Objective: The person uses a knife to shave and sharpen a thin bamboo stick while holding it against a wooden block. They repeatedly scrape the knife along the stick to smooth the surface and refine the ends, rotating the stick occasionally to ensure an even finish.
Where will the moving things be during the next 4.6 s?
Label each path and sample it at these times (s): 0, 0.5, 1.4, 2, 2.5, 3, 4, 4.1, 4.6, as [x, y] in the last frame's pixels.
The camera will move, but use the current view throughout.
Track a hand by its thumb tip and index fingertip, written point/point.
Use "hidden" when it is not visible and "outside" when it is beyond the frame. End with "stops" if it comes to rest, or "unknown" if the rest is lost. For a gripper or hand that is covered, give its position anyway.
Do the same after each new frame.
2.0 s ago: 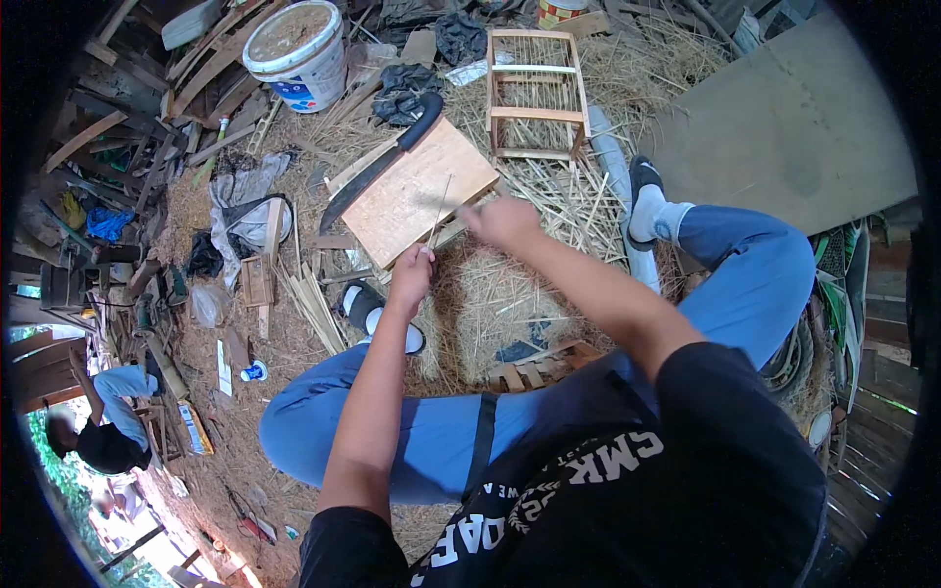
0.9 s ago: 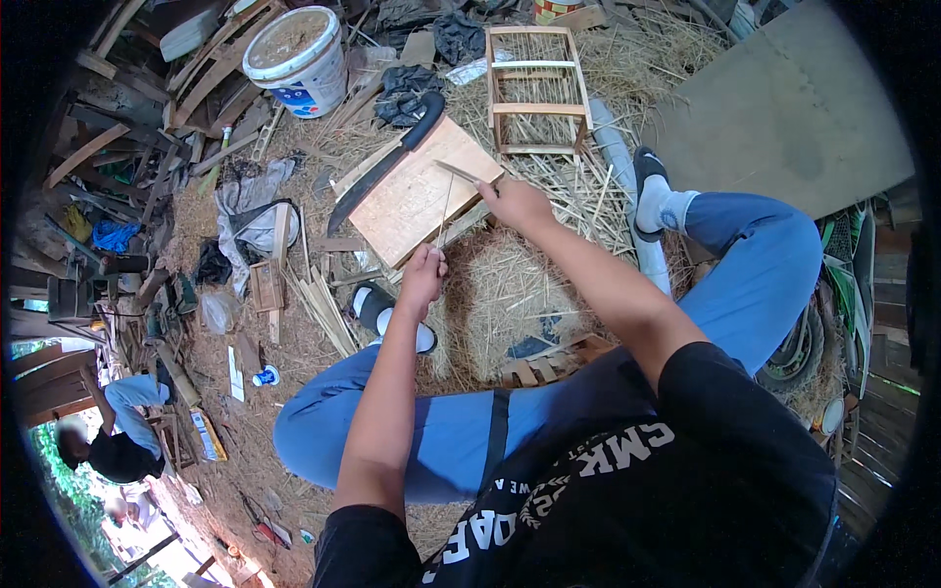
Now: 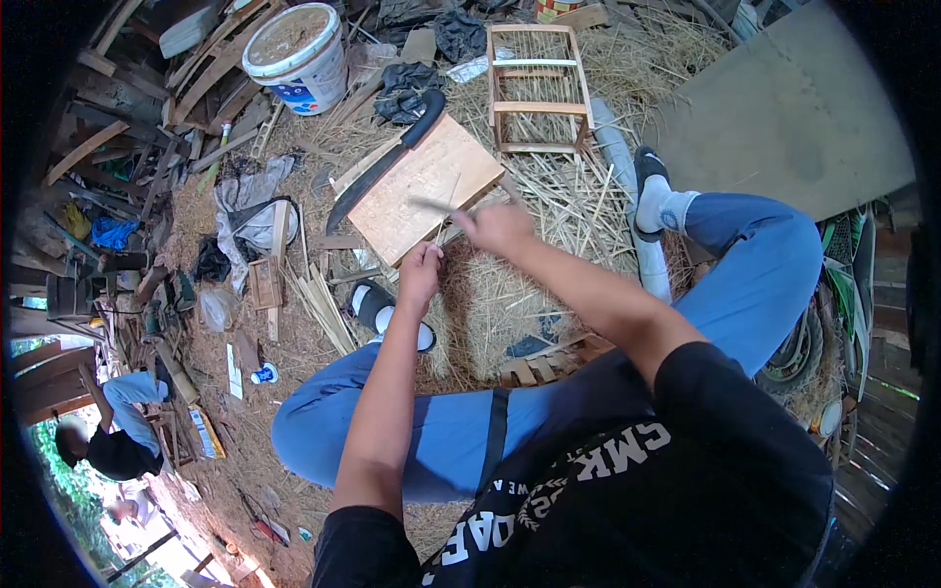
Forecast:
small knife with black handle: [445, 210] [437, 223] [455, 194] [451, 211] [438, 229] [439, 237] [465, 44] outside outside
thin bamboo stick: [443, 223] [438, 224] [437, 222] [440, 225] [441, 225] [440, 228] [410, 146] [433, 107] [489, 60]
left hand: [435, 247]/[443, 257] [431, 245]/[439, 255] [429, 244]/[437, 256] [430, 249]/[438, 260] [431, 249]/[440, 260] [433, 250]/[440, 261] [407, 162]/[417, 162] [426, 134]/[441, 137] [480, 78]/[491, 91]
right hand: [455, 219]/[483, 228] [450, 234]/[482, 240] [465, 206]/[492, 216] [468, 212]/[495, 218] [457, 221]/[487, 227] [458, 217]/[488, 227] [471, 87]/[485, 107] [468, 17]/[478, 39] outside

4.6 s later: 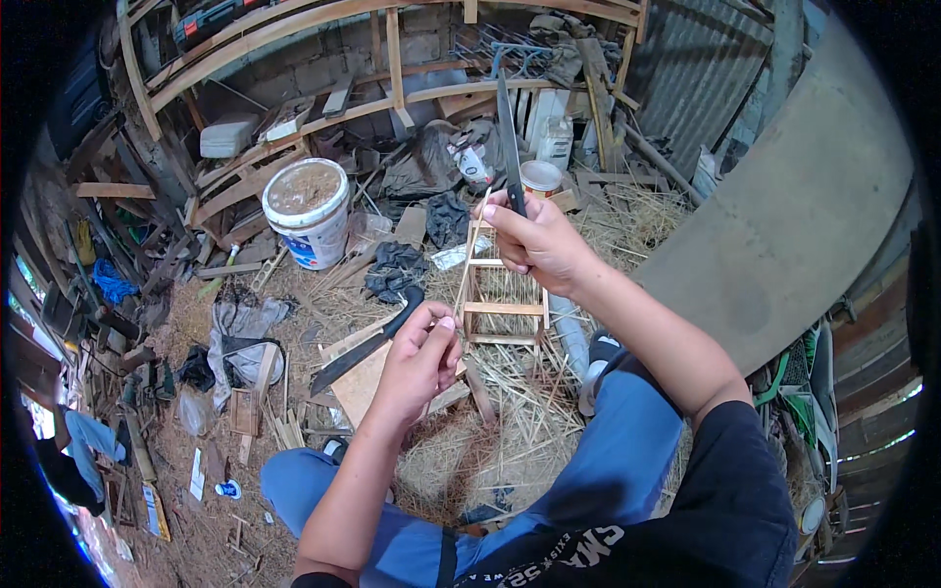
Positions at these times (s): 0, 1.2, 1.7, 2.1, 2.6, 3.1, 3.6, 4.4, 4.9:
small knife with black handle: [512, 166] [436, 276] [471, 184] [431, 283] [468, 186] [426, 283] [445, 232] [484, 174] [421, 291]
thin bamboo stick: [459, 300] [444, 296] [427, 271] [434, 286] [429, 277] [432, 288] [435, 284] [429, 273] [425, 290]
left hand: [450, 316]/[457, 325] [442, 281]/[453, 281] [430, 271]/[442, 280] [436, 282]/[444, 275] [428, 281]/[443, 285] [431, 291]/[443, 284] [436, 288]/[449, 290] [430, 277]/[442, 286] [425, 292]/[437, 300]
right hand: [486, 210]/[485, 215] [460, 284]/[488, 277] [498, 209]/[524, 220] [458, 291]/[487, 283] [492, 208]/[516, 222] [456, 291]/[485, 282] [470, 251]/[495, 257] [493, 196]/[515, 216] [448, 302]/[479, 290]

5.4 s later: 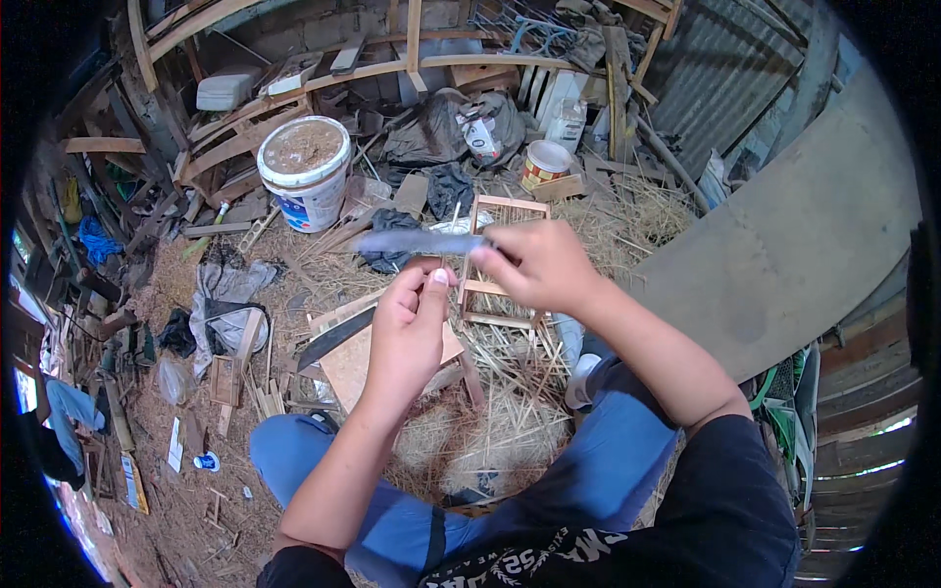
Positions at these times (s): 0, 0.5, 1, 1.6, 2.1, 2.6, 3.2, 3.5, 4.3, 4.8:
small knife with black handle: [444, 244] [518, 140] [436, 270] [437, 269] [512, 151] [441, 268] [446, 244] [433, 276] [515, 152] [480, 229]
thin bamboo stick: [444, 266] [445, 262] [441, 281] [447, 273] [460, 272] [449, 276] [439, 264] [443, 277] [450, 265] [396, 262]
left hand: [441, 270]/[455, 279] [447, 266]/[459, 277] [443, 279]/[457, 281] [445, 282]/[458, 281] [457, 277]/[469, 288] [448, 277]/[460, 284] [438, 272]/[450, 279] [443, 277]/[454, 287] [447, 272]/[459, 282] [364, 224]/[370, 220]
right hand: [476, 254]/[504, 258] [531, 169]/[548, 187] [469, 279]/[505, 271] [467, 283]/[497, 277] [531, 178]/[548, 195] [478, 280]/[504, 272] [478, 260]/[509, 261] [470, 280]/[500, 275] [535, 171]/[556, 205] [497, 240]/[502, 286]

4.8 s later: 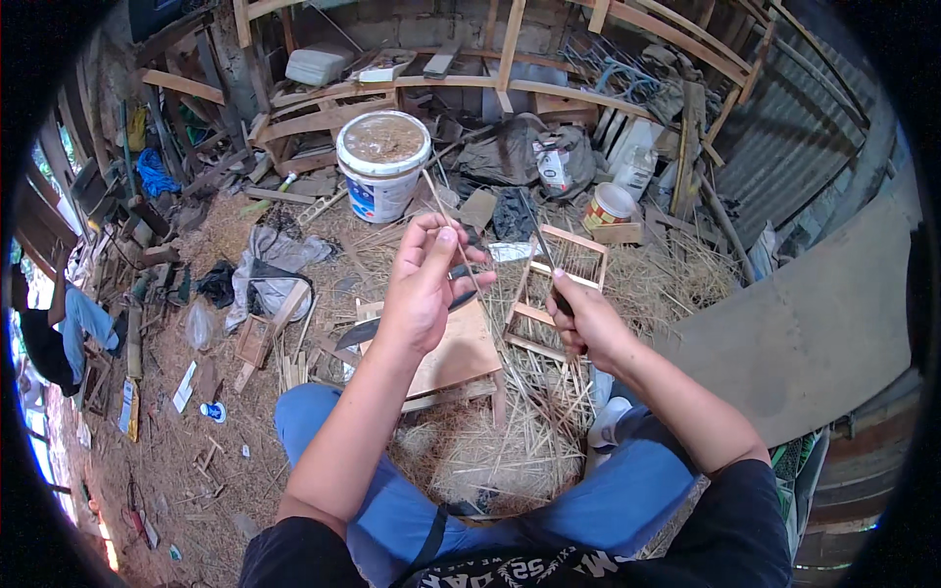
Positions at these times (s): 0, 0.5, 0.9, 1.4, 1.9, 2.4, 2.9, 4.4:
small knife with black handle: [547, 256] [532, 271] [545, 262] [582, 277] [606, 233] [624, 226] [600, 231] [524, 297]
thin bamboo stick: [469, 269] [472, 265] [470, 257] [487, 260] [541, 277] [562, 288] [572, 247] [569, 237]
left hand: [448, 227]/[453, 225] [437, 227]/[444, 227] [438, 228]/[444, 228] [426, 232]/[437, 228] [471, 293]/[463, 290] [505, 318]/[505, 329] [524, 309]/[525, 319] [523, 306]/[532, 313]
right hand: [560, 269]/[556, 312] [546, 296]/[541, 333] [541, 299]/[538, 319] [565, 296]/[575, 309] [615, 275]/[626, 273] [628, 267]/[635, 257] [613, 269]/[618, 264] [557, 313]/[577, 309]

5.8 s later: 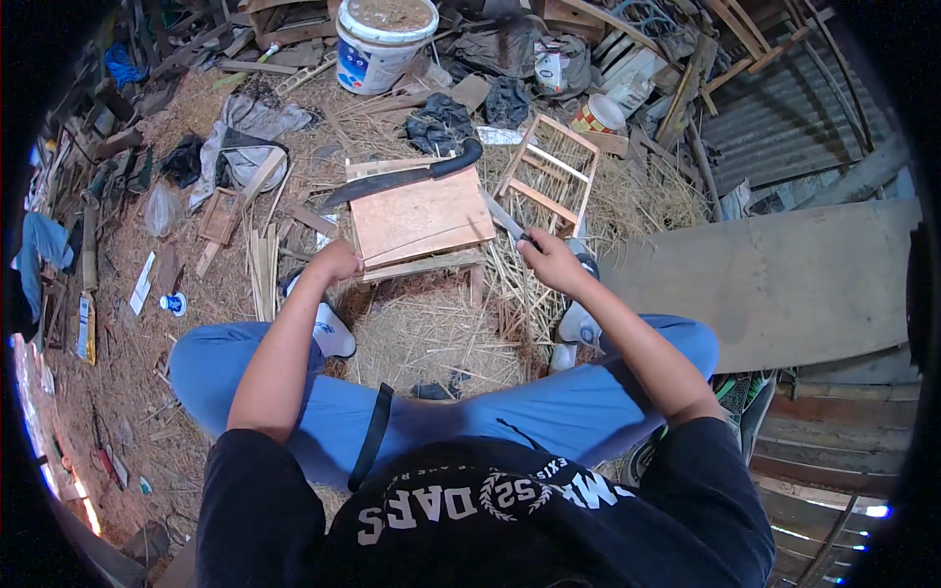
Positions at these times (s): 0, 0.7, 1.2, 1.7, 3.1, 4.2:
small knife with black handle: [509, 223] [481, 228] [513, 208] [513, 210] [491, 228] [488, 232]
left hand: [357, 265]/[356, 266] [360, 259]/[355, 262] [398, 231]/[394, 232] [398, 239]/[392, 237] [363, 261]/[355, 270] [366, 259]/[361, 267]
right hand: [518, 242]/[523, 244] [476, 245]/[473, 256] [497, 211]/[492, 221] [494, 217]/[490, 225] [490, 242]/[487, 255] [474, 250]/[471, 262]

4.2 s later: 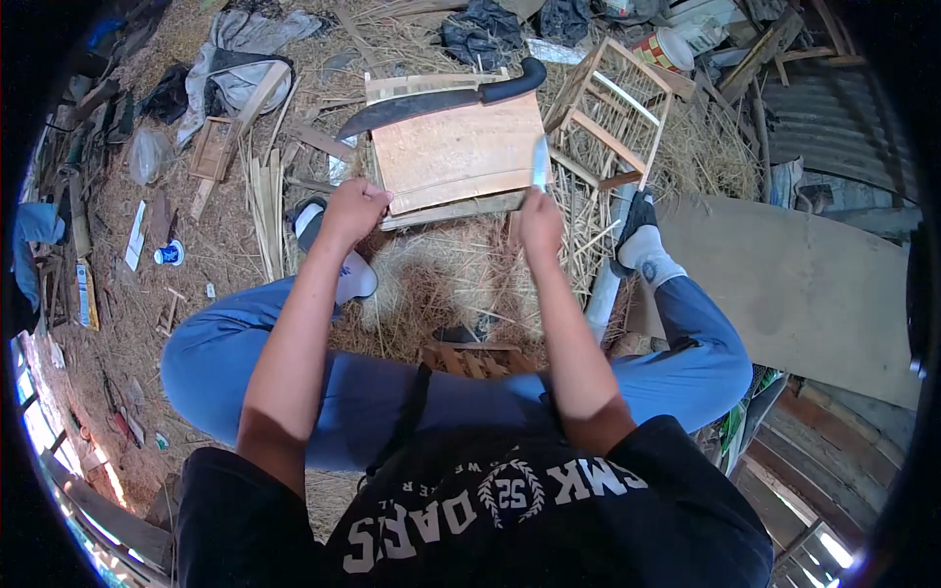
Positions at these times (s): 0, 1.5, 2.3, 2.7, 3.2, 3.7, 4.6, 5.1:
small knife with black handle: [540, 171] [496, 178] [471, 178] [513, 170] [435, 190] [424, 190] [479, 174] [493, 177]
right hand: [522, 191]/[515, 203] [492, 197]/[486, 213] [472, 199]/[463, 217] [512, 188]/[502, 207] [436, 209]/[438, 225] [434, 208]/[432, 225] [480, 197]/[473, 210] [496, 196]/[482, 211]

